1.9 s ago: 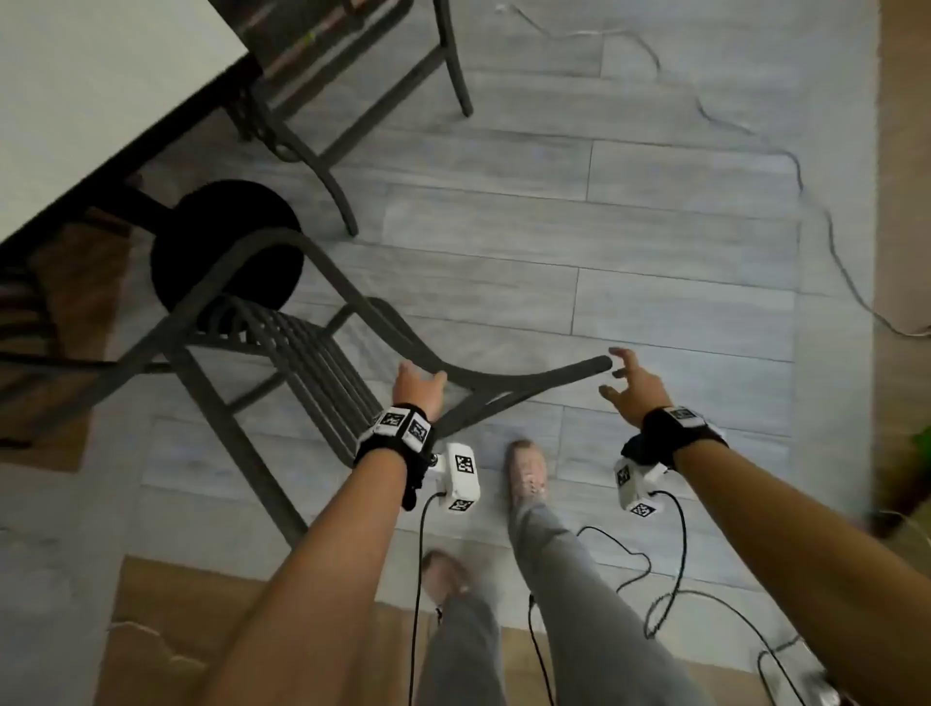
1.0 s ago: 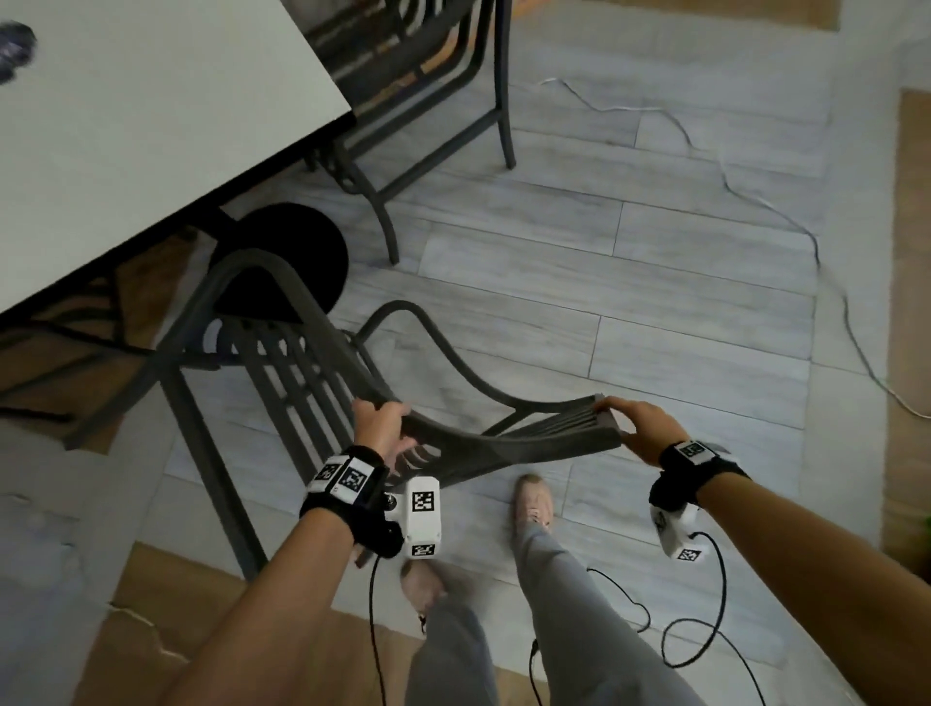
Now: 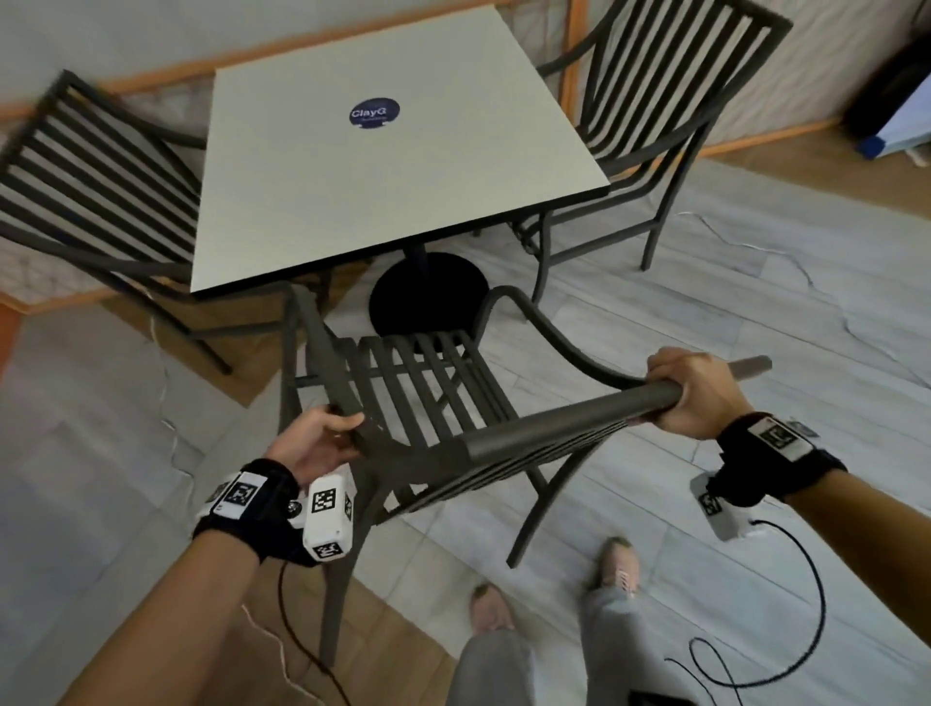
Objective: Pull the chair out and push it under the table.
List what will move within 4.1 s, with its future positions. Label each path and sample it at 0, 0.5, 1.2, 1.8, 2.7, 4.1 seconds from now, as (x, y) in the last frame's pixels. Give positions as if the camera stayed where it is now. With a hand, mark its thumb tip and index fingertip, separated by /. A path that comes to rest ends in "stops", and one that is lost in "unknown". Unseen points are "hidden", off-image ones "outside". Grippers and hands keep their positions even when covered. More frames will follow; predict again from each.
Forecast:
dark slatted metal armchair: (451, 429) (455, 448) (445, 461) (441, 461) (444, 425) (432, 334)
left hand: (364, 423)/(372, 409) (339, 462)/(348, 463) (334, 449)/(316, 459) (379, 464)/(384, 457) (367, 517)/(390, 493) (349, 385)/(359, 384)
right hand: (637, 425)/(656, 409) (595, 460)/(602, 462) (518, 547)/(514, 544) (508, 530)/(501, 509) (545, 453)/(547, 450) (499, 345)/(512, 344)

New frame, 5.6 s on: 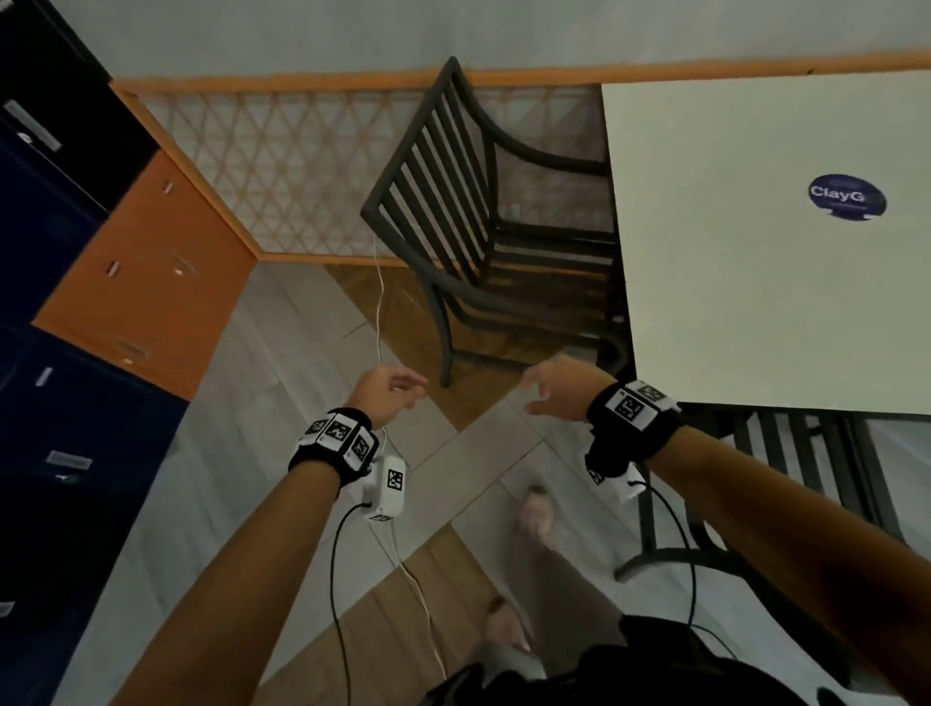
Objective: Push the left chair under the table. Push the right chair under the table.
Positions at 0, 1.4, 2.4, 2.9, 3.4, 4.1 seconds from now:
left hand: (425, 394)/(427, 388) (432, 259)/(422, 258) (438, 284)/(428, 282) (429, 352)/(420, 329) (618, 422)/(635, 408) outside
right hand: (526, 409)/(524, 392) (552, 312)/(536, 296) (554, 317)/(542, 302) (542, 344)/(535, 335) (715, 449)/(706, 443) outside

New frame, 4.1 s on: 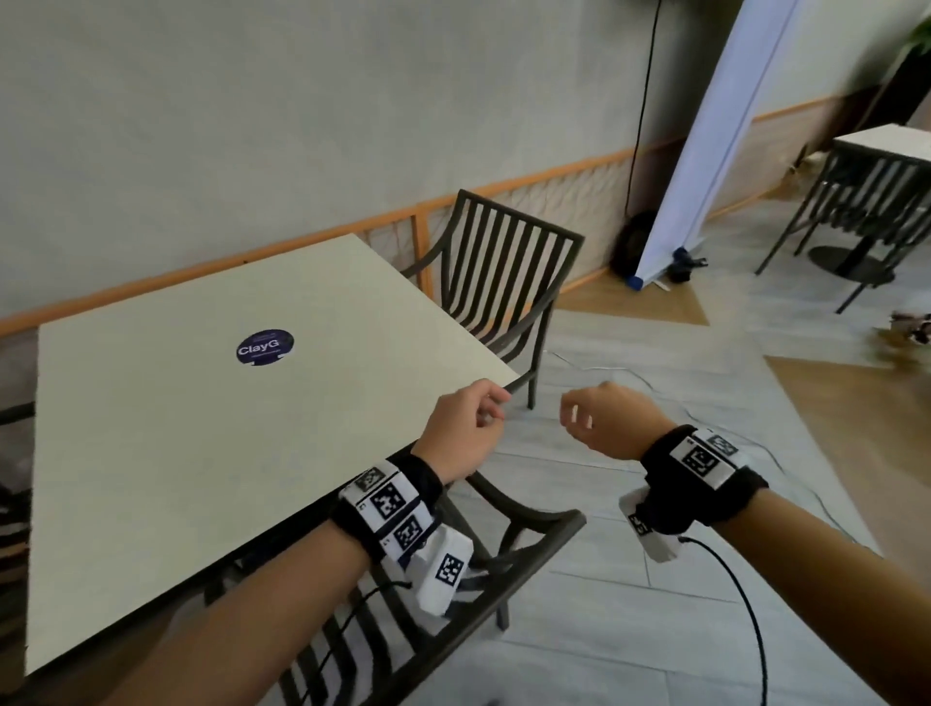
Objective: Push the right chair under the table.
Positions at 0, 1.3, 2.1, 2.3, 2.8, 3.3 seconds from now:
left hand: (497, 419)/(507, 402) (512, 341)/(502, 334) (487, 353)/(484, 346) (484, 356)/(483, 350) (481, 357)/(478, 352) (494, 353)/(483, 346)
right hand: (572, 423)/(566, 428) (547, 303)/(539, 295) (531, 325)/(520, 318) stops

